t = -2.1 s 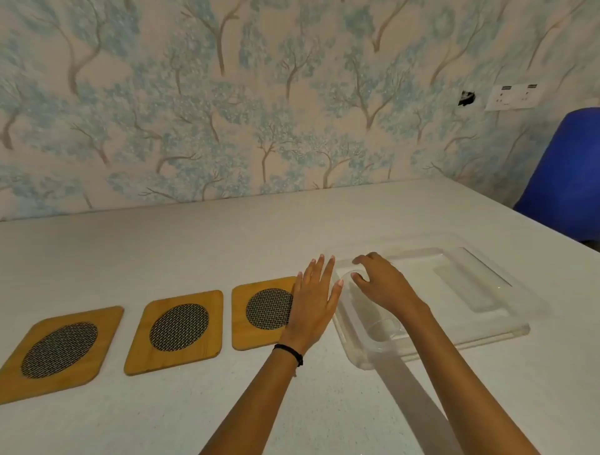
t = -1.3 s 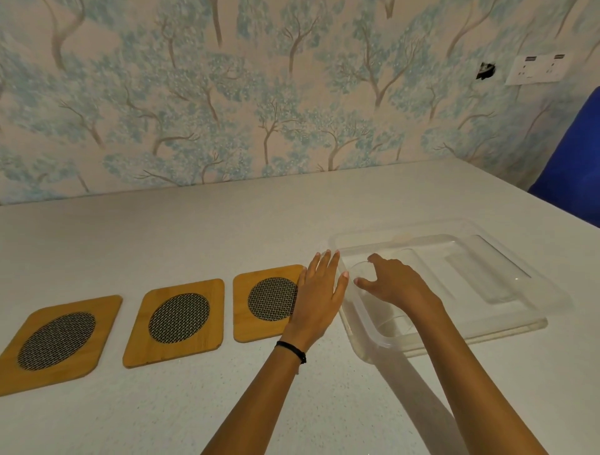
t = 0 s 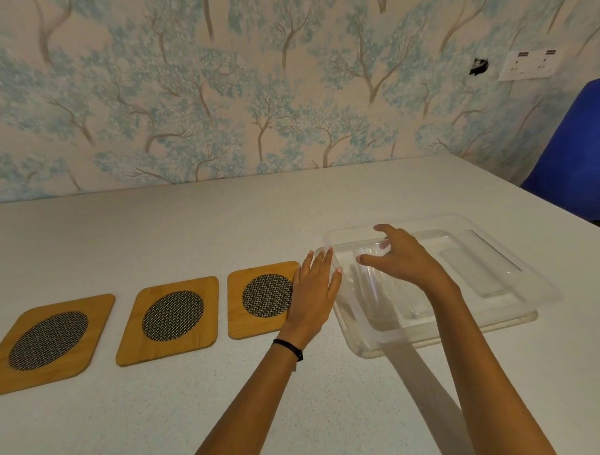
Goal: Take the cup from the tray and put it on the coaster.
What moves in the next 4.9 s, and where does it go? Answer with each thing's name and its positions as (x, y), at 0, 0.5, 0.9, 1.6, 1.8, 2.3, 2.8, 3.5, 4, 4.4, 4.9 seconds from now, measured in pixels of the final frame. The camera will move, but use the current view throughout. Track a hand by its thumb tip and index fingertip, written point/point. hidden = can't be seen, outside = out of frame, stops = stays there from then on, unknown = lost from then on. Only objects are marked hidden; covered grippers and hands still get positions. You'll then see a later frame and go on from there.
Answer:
clear glass cup: (406, 287) (406, 287) (406, 287) (406, 287) (424, 282) (434, 261) (450, 260) (432, 264) stops
clear glass cup: (473, 268) (473, 268) (473, 268) (473, 268) (473, 268) (473, 268) (473, 268) (473, 268) (473, 268) (473, 268) (497, 281)
right hand: (355, 254)/(372, 225) (374, 250)/(380, 226) (409, 258)/(414, 240) (393, 300)/(415, 262) (403, 294)/(420, 264) (424, 266)/(445, 244) (435, 256)/(462, 229) (435, 262)/(448, 230) (503, 264)/(510, 253) (484, 274)/(505, 253) (475, 273)/(503, 255)

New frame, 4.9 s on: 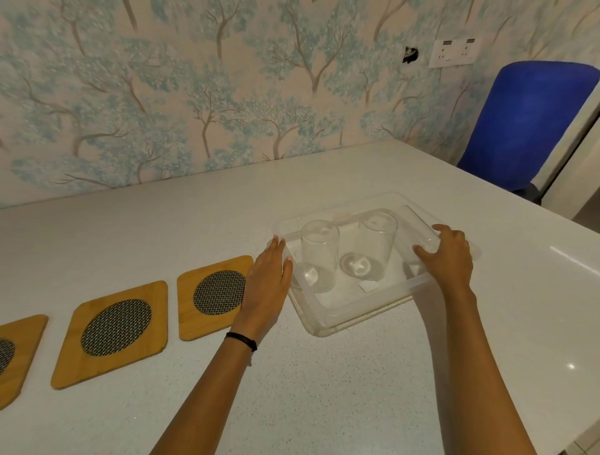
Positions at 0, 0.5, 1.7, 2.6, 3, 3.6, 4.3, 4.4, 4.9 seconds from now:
clear glass cup: (320, 255) (320, 255) (320, 255) (320, 255) (320, 255) (320, 255) (313, 254) (313, 253) (322, 241)
clear glass cup: (422, 250) (425, 241) (433, 233) (426, 236) stops
left hand: (289, 257)/(282, 236) (304, 264)/(284, 235) (302, 266)/(284, 234) (302, 265)/(284, 234) (302, 265)/(285, 237) (239, 290)/(234, 266) (195, 312)/(184, 279) (193, 313)/(181, 279) (197, 313)/(185, 283)
right hand: (413, 246)/(435, 227) (404, 251)/(427, 222) (415, 226)/(448, 199) (421, 219)/(442, 200) (391, 213)/(391, 196) (312, 251)/(312, 223) (304, 250)/(314, 218) (305, 249)/(316, 217) (311, 232)/(324, 194)

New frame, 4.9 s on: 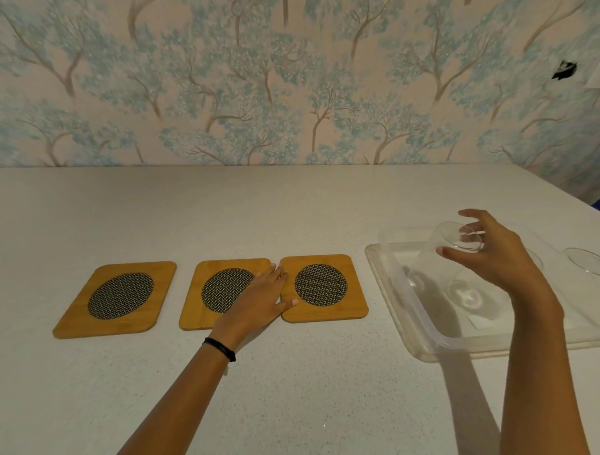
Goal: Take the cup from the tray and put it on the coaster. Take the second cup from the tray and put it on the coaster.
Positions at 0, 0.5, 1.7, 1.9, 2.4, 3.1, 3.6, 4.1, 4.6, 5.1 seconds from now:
clear glass cup: (441, 262) (427, 214) (327, 259) stops
clear glass cup: (492, 279) (492, 279) (492, 279) (492, 279) (492, 279) (492, 279) (492, 279) (492, 279) (493, 277) (497, 267)
left hand: (297, 299)/(288, 267) (297, 299)/(288, 267) (298, 298)/(289, 266) (297, 298)/(289, 265) (298, 299)/(291, 267) (349, 285)/(358, 284) (424, 319)/(425, 285) (424, 321)/(427, 288) (422, 323)/(426, 287) (415, 327)/(421, 288)
right hand: (435, 250)/(456, 213) (424, 200)/(456, 177) (316, 251)/(330, 224) (316, 249)/(331, 226) (313, 253)/(324, 230) (453, 197)/(445, 187) (549, 243)/(551, 229) (509, 259)/(514, 238) (491, 268)/(503, 239) (493, 257)/(503, 227)

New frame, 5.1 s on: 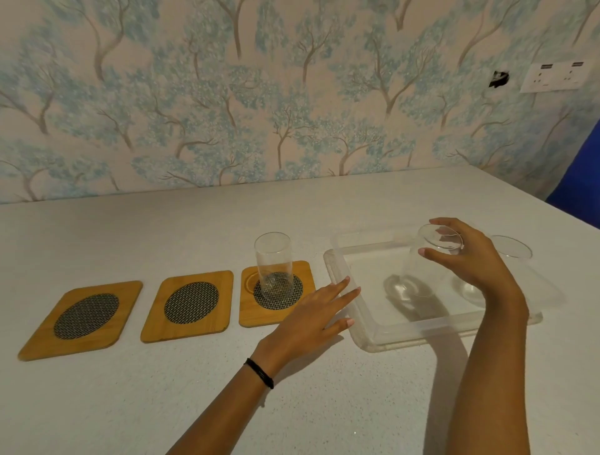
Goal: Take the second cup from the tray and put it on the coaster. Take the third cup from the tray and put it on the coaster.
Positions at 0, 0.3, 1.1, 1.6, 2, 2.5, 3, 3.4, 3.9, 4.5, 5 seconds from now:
clear glass cup: (428, 258) (407, 246) (321, 261) (272, 283) (224, 292) (183, 278) stops
left hand: (354, 319)/(359, 283) (344, 324)/(346, 282) (217, 310)/(223, 288) (165, 322)/(161, 296) (165, 322)/(158, 296) (165, 321)/(162, 295) (167, 322)/(162, 297) (164, 319)/(163, 299) (249, 315)/(256, 312) (373, 304)/(375, 283) (376, 296)/(375, 278)
right hand: (418, 249)/(427, 222) (400, 236)/(409, 206) (311, 253)/(309, 217) (254, 280)/(250, 245) (198, 290)/(200, 253) (156, 273)/(163, 243) (156, 274)/(164, 244) (159, 275)/(164, 239) (235, 245)/(229, 222) (397, 239)/(391, 220) (479, 249)/(480, 230)

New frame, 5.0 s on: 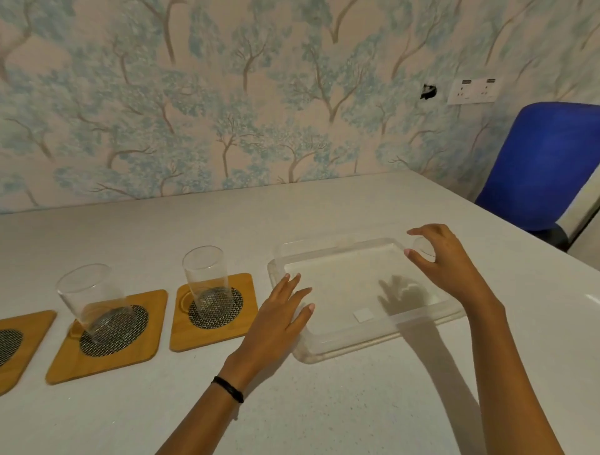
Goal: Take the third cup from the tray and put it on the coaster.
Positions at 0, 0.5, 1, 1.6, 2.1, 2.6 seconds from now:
clear glass cup: (418, 266) (420, 266) (392, 256) (284, 284) (148, 317) (45, 332)
left hand: (312, 305)/(314, 286) (313, 307)/(315, 288) (308, 313)/(312, 295) (212, 342)/(224, 334) (62, 376)/(85, 357) outside
right hand: (406, 252)/(407, 233) (410, 260)/(419, 234) (384, 247)/(394, 217) (256, 282)/(259, 240) (75, 330)/(88, 276) outside

